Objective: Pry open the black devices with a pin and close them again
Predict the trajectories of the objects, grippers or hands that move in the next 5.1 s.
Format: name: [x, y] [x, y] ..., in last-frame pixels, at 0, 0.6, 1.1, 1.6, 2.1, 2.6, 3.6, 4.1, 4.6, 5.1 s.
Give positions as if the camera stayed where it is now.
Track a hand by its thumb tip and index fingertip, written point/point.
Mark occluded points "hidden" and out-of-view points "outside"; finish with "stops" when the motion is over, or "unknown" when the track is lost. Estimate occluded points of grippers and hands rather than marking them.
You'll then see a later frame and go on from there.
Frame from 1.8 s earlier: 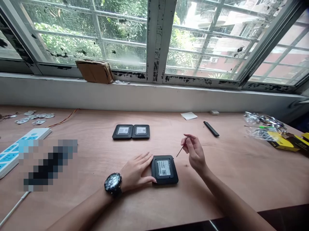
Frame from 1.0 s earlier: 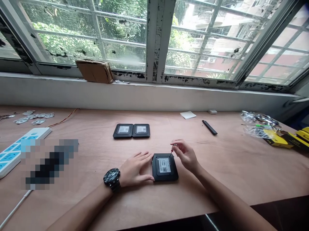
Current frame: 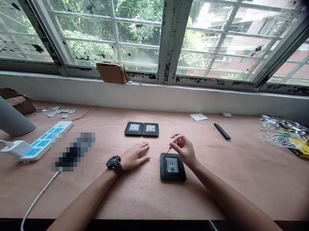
black square device with white label: [173, 167] [173, 167] [150, 160] [116, 137] [123, 127] [135, 130] stops
black square device with white label: [151, 130] [151, 130] [151, 130] [151, 130] [151, 130] [169, 131] [174, 154] [176, 164] stops
black square device with white label: [134, 129] [134, 129] [134, 129] [134, 129] [138, 129] [152, 130] stops
small red-handled pin tool: [169, 150] [206, 135] [192, 143] [187, 146] [187, 147] hidden hidden hidden [187, 149] [186, 150]
left hand: [150, 160]/[151, 147] [162, 179]/[175, 165] [161, 171]/[164, 156] [125, 139]/[120, 127] [134, 128]/[132, 121] [150, 131]/[145, 124] [172, 158]/[168, 144] [167, 160]/[168, 148] [171, 170]/[172, 150] [169, 179]/[170, 149]
right hand: [170, 145]/[173, 144] [204, 134]/[206, 133] [189, 145]/[188, 145] [186, 149]/[184, 148] [186, 148]/[184, 148] [184, 150]/[182, 150] [193, 139]/[192, 139] [192, 140]/[192, 139] [191, 143]/[188, 142] [189, 141]/[182, 141]

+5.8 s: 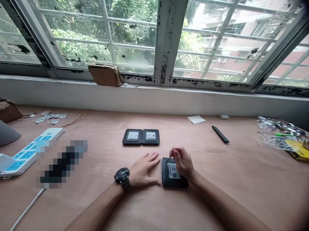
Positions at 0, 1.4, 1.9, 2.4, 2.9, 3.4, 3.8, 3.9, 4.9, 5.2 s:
black square device with white label: [174, 173] [176, 170] [169, 166] [169, 165] [168, 166] [170, 167] [146, 172] [153, 171] stops
black device cover: hidden hidden hidden hidden hidden [170, 165] [182, 159] [179, 162] [179, 172] [179, 172]
small red-handled pin tool: [170, 158] [194, 152] stops
left hand: [161, 188]/[162, 158] [170, 190]/[170, 157] [166, 184]/[163, 150] [166, 183]/[163, 149] [165, 184]/[161, 148] [166, 184]/[165, 148] [140, 192]/[136, 160] [139, 190]/[135, 157] [145, 195]/[144, 155] [141, 190]/[142, 158]
right hand: [174, 151]/[171, 153] [178, 160]/[179, 159] [170, 156]/[175, 154] [168, 156]/[174, 154] [163, 161]/[173, 155] [167, 160]/[175, 156] [183, 157]/[186, 155] [185, 160]/[185, 160] [197, 179]/[189, 162] [197, 191]/[191, 160]

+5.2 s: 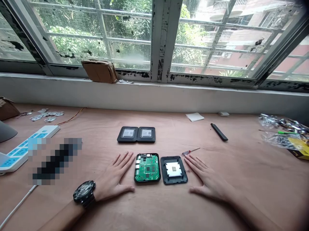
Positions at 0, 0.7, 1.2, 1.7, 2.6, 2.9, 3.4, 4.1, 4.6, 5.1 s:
black square device with white label: [147, 168] [147, 168] [147, 168] [154, 168] [155, 168] [158, 169] [161, 168] stops
black device cover: [174, 170] [174, 169] [193, 163] [155, 166] hidden hidden hidden hidden hidden hidden
left hand: [133, 188]/[135, 156] [132, 188]/[133, 152] [147, 183]/[151, 149] [139, 162]/[142, 149] [139, 163]/[142, 150] [139, 163]/[142, 151] [153, 188]/[152, 153] [154, 184]/[151, 155] [155, 181]/[150, 154] [154, 178]/[150, 154]
right hand: [190, 189]/[185, 158] [183, 187]/[178, 153] [200, 158]/[190, 138] [148, 184]/[145, 152] [148, 189]/[145, 155] [161, 190]/[156, 152] [166, 186]/[165, 153] [163, 184]/[164, 153] stops

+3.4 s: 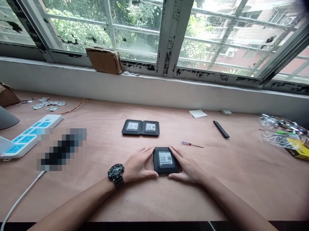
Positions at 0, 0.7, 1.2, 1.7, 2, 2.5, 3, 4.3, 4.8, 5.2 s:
small red-handled pin tool: [191, 144] [191, 144] [191, 144] [191, 144] [191, 144] [191, 144] [191, 144] [187, 142] [180, 146] [178, 147]
left hand: [158, 178]/[157, 146] [159, 174]/[157, 148] [160, 172]/[155, 147] [159, 169]/[155, 147] [158, 168]/[155, 147] [159, 169]/[155, 147] [159, 170]/[154, 147] [160, 178]/[162, 148] stops
right hand: [170, 177]/[169, 146] [167, 176]/[169, 146] [167, 176]/[168, 147] [168, 175]/[169, 146] [168, 175]/[169, 147] [167, 175]/[168, 147] [167, 175]/[169, 148] [192, 132]/[190, 131] [184, 143]/[183, 141] [183, 143]/[177, 139]

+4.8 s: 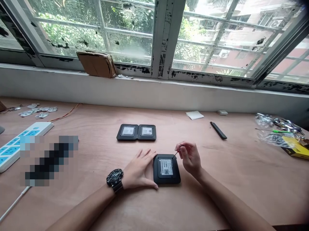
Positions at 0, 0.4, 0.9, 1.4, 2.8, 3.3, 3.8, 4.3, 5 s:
black square device with white label: [167, 169] [167, 169] [167, 169] [167, 169] [149, 166] [102, 148] [108, 134] [108, 132] [119, 132]
black square device with white label: [147, 132] [147, 132] [147, 132] [147, 132] [147, 132] [147, 132] [147, 132] [147, 132] [160, 150]
small red-handled pin tool: [177, 152] [175, 153] [160, 157] [156, 156] [186, 146] [187, 146] stops
left hand: [158, 192]/[159, 153] [158, 190]/[159, 154] [150, 185]/[151, 151] [148, 180]/[150, 153] [155, 177]/[158, 155] [110, 146]/[106, 137] [113, 131]/[115, 126] [123, 134]/[119, 124] [134, 135]/[129, 125]
right hand: [181, 149]/[180, 146] [180, 149]/[174, 144] [166, 146]/[164, 148] [163, 148]/[156, 147] [182, 147]/[181, 147] [181, 146]/[180, 147] [181, 146]/[180, 147] [161, 146]/[159, 137] [162, 161]/[160, 145]

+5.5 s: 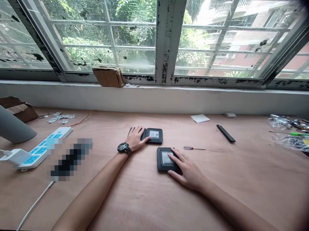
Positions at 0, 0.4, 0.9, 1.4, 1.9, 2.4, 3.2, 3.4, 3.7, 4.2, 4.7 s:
black square device with white label: [168, 160] [168, 160] [170, 164] [173, 168] stops
small red-handled pin tool: [193, 148] [193, 146] [193, 144] [185, 153] [185, 154] [182, 153] [166, 152] [164, 153] [162, 153] [182, 152] [198, 151]
left hand: [150, 137]/[146, 128] [161, 165]/[159, 147] [158, 159]/[159, 146] [167, 178]/[168, 155] [166, 188]/[167, 154] [167, 188]/[168, 154] [153, 182]/[156, 153] [152, 180]/[155, 155] [152, 177]/[155, 156] [152, 173]/[155, 155] [168, 189]/[166, 153]
right hand: [171, 172]/[168, 154] [185, 149]/[183, 145] [192, 146]/[191, 144] [190, 151]/[190, 149] [190, 152]/[189, 150] [186, 150]/[185, 149] [170, 147]/[168, 148] [167, 147]/[163, 147] [167, 146]/[163, 143] [179, 145]/[176, 144] [176, 161]/[177, 159]

